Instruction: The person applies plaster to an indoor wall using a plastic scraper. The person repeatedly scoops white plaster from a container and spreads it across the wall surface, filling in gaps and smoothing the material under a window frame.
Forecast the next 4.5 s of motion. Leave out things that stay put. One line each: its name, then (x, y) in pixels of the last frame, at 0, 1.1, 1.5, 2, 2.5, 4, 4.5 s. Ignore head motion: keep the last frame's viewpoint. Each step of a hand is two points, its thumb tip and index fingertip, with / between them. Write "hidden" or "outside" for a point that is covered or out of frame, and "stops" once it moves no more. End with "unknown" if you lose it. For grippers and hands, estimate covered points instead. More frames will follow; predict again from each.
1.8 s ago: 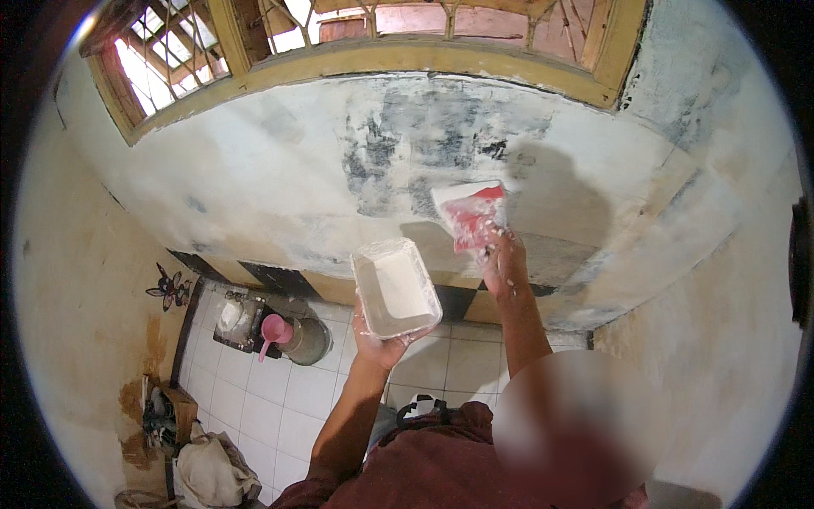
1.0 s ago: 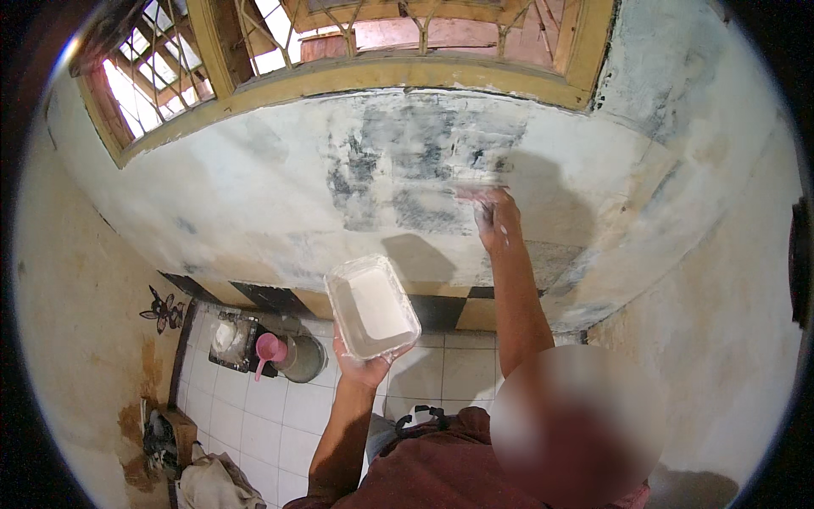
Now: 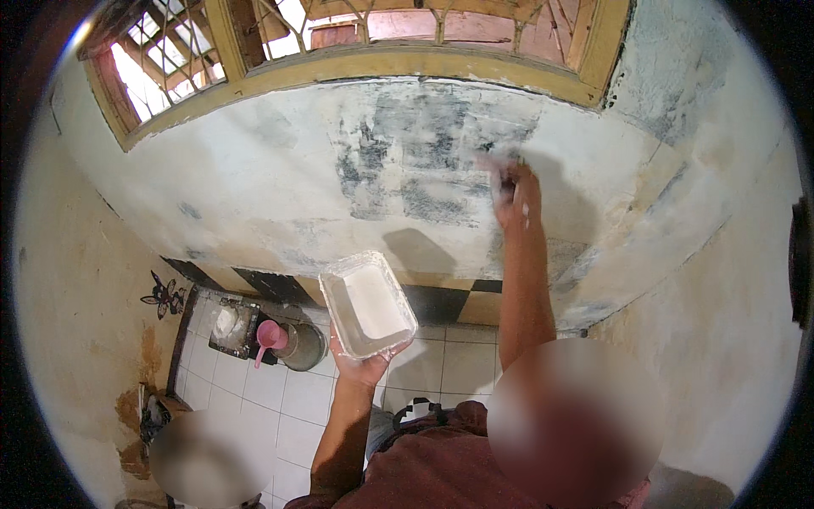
white rectangular plaster container: (368, 305) (357, 311) (394, 293) (369, 313) (374, 328) (410, 314) (388, 320)
red plastic scraper: (496, 164) (489, 149) (524, 204) (519, 190) (456, 213) (478, 133) (332, 122)
left hand: (333, 313)/(367, 292) (325, 322)/(355, 299) (339, 313)/(374, 293) (336, 318)/(372, 300) (339, 335)/(373, 313) (381, 327)/(407, 304) (359, 333)/(380, 309)
right hand: (515, 160)/(513, 168) (485, 152)/(487, 156) (504, 204)/(505, 207) (515, 201)/(516, 201) (466, 239)/(455, 229) (502, 158)/(485, 149) (358, 160)/(359, 155)

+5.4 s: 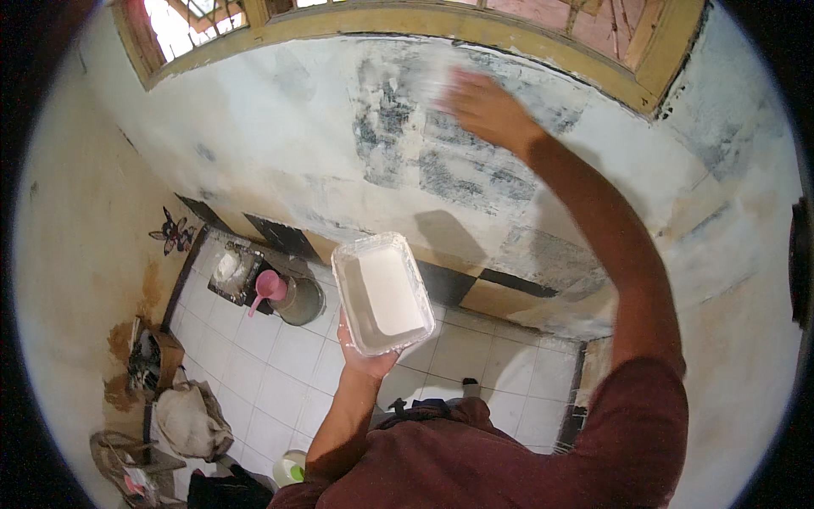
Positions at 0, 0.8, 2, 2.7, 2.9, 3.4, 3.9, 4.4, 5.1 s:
white rectangular plaster container: (383, 294) (425, 274) (425, 284) (425, 279) (414, 284) (387, 293) (374, 296) (380, 292) (412, 283)
red plastic scraper: (443, 89) (460, 280) (462, 270) (489, 253) (492, 239) (510, 190) (526, 160) (490, 204) (525, 223)
left hand: (348, 301)/(383, 278) (400, 273)/(432, 256) (397, 280)/(434, 264) (390, 279)/(427, 262) (381, 287)/(417, 269) (355, 299)/(386, 280) (346, 306)/(374, 283) (351, 300)/(379, 278) (379, 290)/(407, 270)
right hand: (469, 116)/(455, 107) (471, 264)/(470, 268) (482, 257)/(473, 253) (497, 270)/(497, 260) (496, 253)/(497, 246) (521, 191)/(520, 190) (540, 161)/(530, 164) (502, 201)/(493, 201) (531, 226)/(525, 227)

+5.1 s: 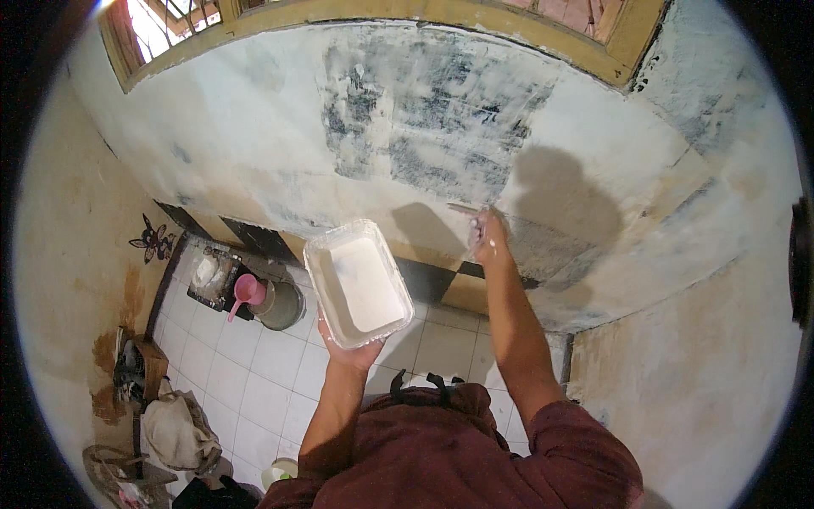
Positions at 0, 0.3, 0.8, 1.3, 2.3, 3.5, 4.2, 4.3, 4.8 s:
white rectangular plaster container: (359, 282) (338, 299) (335, 304) (333, 311) (329, 310) (331, 306) (329, 309) (338, 306) (355, 299)
red plastic scraper: (471, 211) (493, 107) (420, 226) (422, 207) (441, 182) (474, 151) (434, 80) (442, 158) (486, 166)
left hand: (326, 294)/(351, 271) (308, 310)/(332, 285) (304, 316)/(329, 292) (301, 327)/(323, 302) (299, 322)/(322, 296) (300, 318)/(327, 291) (298, 320)/(322, 295) (304, 319)/(328, 294) (320, 309)/(347, 285)
right hand: (477, 213)/(471, 215) (512, 102)/(502, 111) (424, 223)/(419, 225) (429, 225)/(422, 219) (456, 221)/(439, 213) (460, 180)/(458, 152) (418, 116)/(406, 89) (425, 181)/(418, 156) (473, 183)/(471, 158)

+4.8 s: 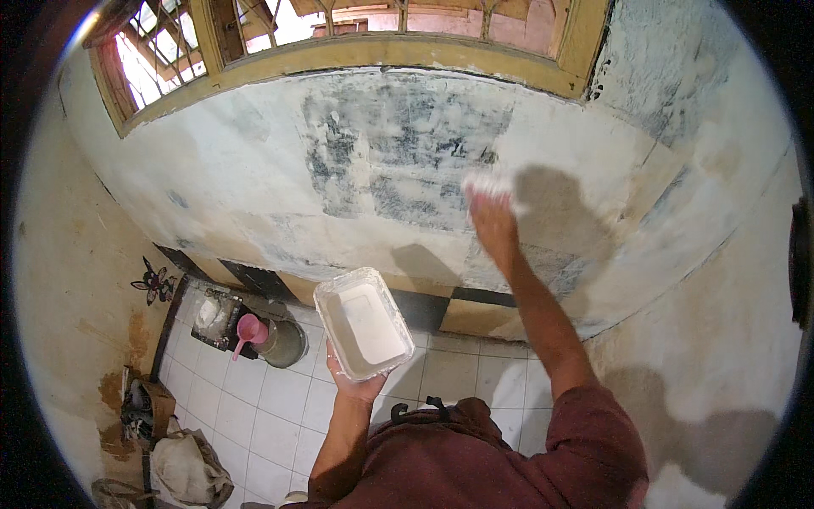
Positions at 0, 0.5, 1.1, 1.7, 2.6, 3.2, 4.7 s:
white rectangular plaster container: (364, 323) (386, 313) (391, 312) (388, 321) (374, 320) (374, 312) (356, 317)
red plastic scraper: (488, 190) (509, 206) (427, 278) (398, 320) (408, 313) (435, 245) (479, 128)
left hand: (330, 332)/(356, 310) (348, 319)/(380, 299) (359, 313)/(391, 294) (356, 322)/(389, 304) (345, 321)/(380, 300) (341, 316)/(373, 296) (325, 323)/(354, 300)
right hand: (476, 207)/(473, 184) (496, 217)/(491, 199) (444, 255)/(439, 248) (406, 301)/(407, 295) (431, 315)/(427, 302) (453, 262)/(452, 258) (458, 163)/(456, 130)

